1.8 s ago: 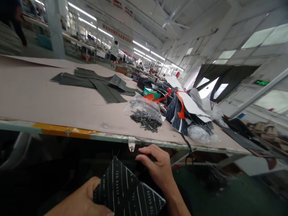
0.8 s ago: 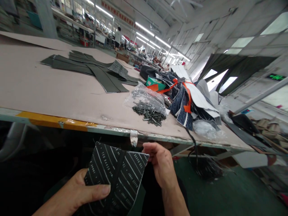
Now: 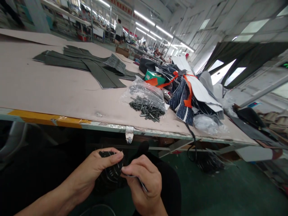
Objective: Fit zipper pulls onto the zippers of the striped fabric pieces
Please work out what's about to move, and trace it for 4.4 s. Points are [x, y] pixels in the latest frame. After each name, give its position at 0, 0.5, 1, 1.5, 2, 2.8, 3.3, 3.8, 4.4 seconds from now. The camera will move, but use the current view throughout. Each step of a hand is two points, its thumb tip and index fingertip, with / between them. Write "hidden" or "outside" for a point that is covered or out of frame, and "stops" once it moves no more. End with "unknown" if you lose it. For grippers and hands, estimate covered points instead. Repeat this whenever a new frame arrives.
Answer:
black striped fabric piece with zipper: [118, 171] [113, 163] [118, 160] [119, 158] [119, 157] [121, 154] [120, 154] [120, 156] [122, 153]
left hand: [127, 155]/[122, 162] [122, 148]/[121, 158] [125, 145]/[118, 160] [127, 145]/[127, 157] [128, 145]/[127, 155] [131, 139]/[128, 147] [129, 142]/[128, 150] [129, 143]/[130, 149] [127, 152]/[126, 153]
right hand: [128, 170]/[121, 169] [128, 167]/[128, 166] [134, 149]/[134, 162] [132, 148]/[132, 160] [132, 146]/[131, 159] [131, 141]/[130, 148] [131, 143]/[128, 149] [131, 146]/[129, 157] [131, 147]/[130, 146]

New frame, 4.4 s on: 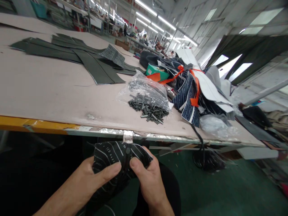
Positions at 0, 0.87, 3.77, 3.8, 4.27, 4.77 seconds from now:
black striped fabric piece with zipper: [119, 166] [124, 166] hidden hidden hidden [111, 200]
small dark zipper pull: [128, 151] [126, 166] hidden hidden hidden hidden
left hand: [124, 166]/[124, 165] [125, 145]/[122, 153] unknown
right hand: [130, 159]/[128, 156] [136, 145]/[135, 147] [121, 159]/[124, 158] [121, 158]/[124, 157] [122, 151]/[124, 148] [124, 181]/[127, 173]

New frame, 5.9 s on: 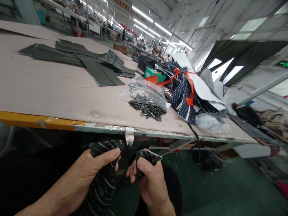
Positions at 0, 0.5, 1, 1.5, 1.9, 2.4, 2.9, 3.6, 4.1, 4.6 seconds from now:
black striped fabric piece with zipper: [110, 171] [117, 166] [117, 163] [119, 162] [120, 159] [120, 158] [121, 161] [122, 160] [123, 157] [125, 169]
left hand: [122, 151]/[117, 164] [129, 150]/[126, 160] [130, 148]/[127, 159] [130, 147]/[128, 155] [132, 143]/[129, 150] [130, 141]/[128, 148] [128, 148]/[127, 152] [129, 148]/[126, 153] [128, 140]/[127, 142] [118, 164]/[122, 176]
right hand: [137, 160]/[137, 167] [136, 151]/[138, 159] [134, 149]/[135, 158] [134, 148]/[134, 157] [133, 142]/[133, 151] [132, 145]/[135, 151] [133, 149]/[132, 154] [133, 148]/[134, 154] [134, 142]/[134, 145] [135, 159]/[132, 159]

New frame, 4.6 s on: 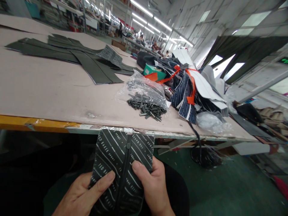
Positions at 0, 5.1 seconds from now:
right hand: [133, 163]/[130, 163] [140, 140]/[141, 136]

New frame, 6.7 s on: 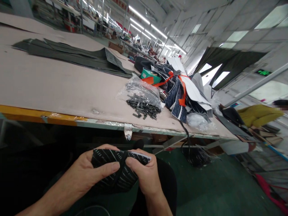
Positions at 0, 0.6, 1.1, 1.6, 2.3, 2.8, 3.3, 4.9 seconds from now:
black striped fabric piece with zipper: [119, 171] [117, 163] [112, 162] [117, 159] [120, 156] [121, 152] [124, 158] hidden
left hand: [122, 164]/[120, 158] [125, 156]/[122, 162] [119, 144]/[116, 161] [123, 144]/[118, 159] [128, 141]/[126, 151] [131, 136]/[126, 147] [121, 153]/[120, 164] unknown
right hand: [124, 161]/[124, 158] [130, 165]/[125, 164] [138, 153]/[131, 161] [135, 146]/[133, 159] [133, 143]/[132, 155] [132, 138]/[128, 149] [135, 156]/[129, 154] unknown

